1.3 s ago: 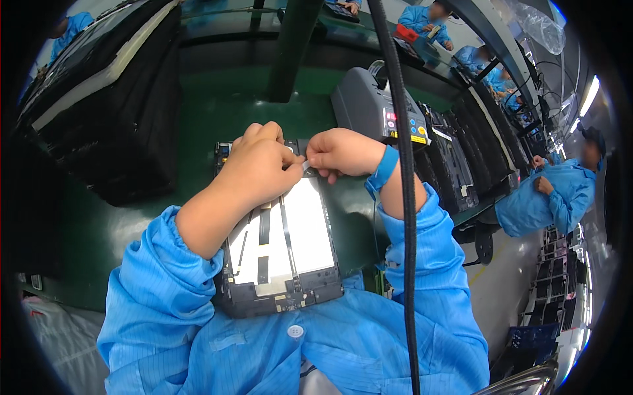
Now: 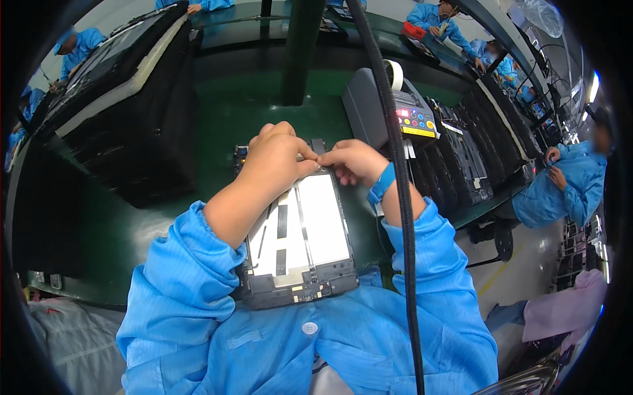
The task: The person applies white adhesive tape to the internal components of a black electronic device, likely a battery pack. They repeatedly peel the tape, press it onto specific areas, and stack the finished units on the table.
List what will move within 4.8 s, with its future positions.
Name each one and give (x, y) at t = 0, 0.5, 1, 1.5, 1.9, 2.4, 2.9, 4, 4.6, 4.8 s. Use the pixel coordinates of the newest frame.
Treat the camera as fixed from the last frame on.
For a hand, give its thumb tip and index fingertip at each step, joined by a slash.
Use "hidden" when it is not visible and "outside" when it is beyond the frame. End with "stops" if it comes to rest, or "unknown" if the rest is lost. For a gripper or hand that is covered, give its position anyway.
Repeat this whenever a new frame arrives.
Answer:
black device on foam tray: (295, 229) (285, 225) (97, 31) (95, 51) (88, 49) (107, 40) (107, 40) hidden hidden hidden
white tape strip: hidden hidden hidden hidden hidden hidden (401, 152) (294, 213) (242, 146) (237, 141)
white tape strip: hidden hidden hidden hidden hidden hidden (408, 153) hidden (231, 158) (229, 155)
left hand: (310, 167)/(306, 155) (279, 308)/(230, 226) unknown
right hand: (317, 159)/(329, 166) (335, 249)/(340, 205) outside/(196, 20) (134, 10)/(180, 17) (106, 82)/(170, 16) (132, 146)/(171, 61) (410, 159)/(409, 165) (288, 224)/(290, 214) (256, 174)/(240, 153) (253, 170)/(240, 151)

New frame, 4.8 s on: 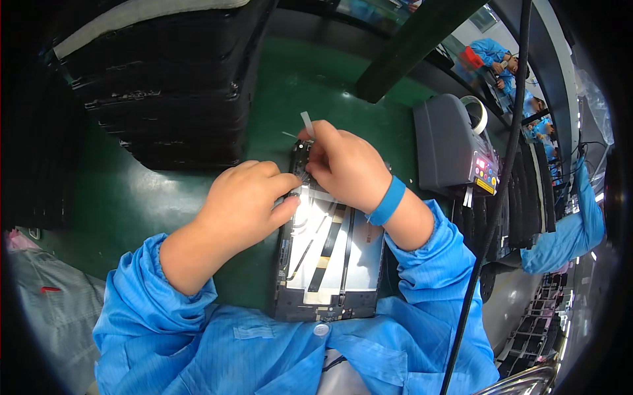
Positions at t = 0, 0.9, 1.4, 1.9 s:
white tape strip: (308, 123) (324, 119) (323, 141) (315, 139)
white tape strip: (291, 135) (302, 180) (314, 169) (309, 177)
left hand: (289, 203)/(291, 186) (289, 200)/(297, 177) stops
right hand: (315, 163)/(307, 136) (309, 168)/(316, 151) (320, 158)/(324, 162) (317, 160)/(325, 160)

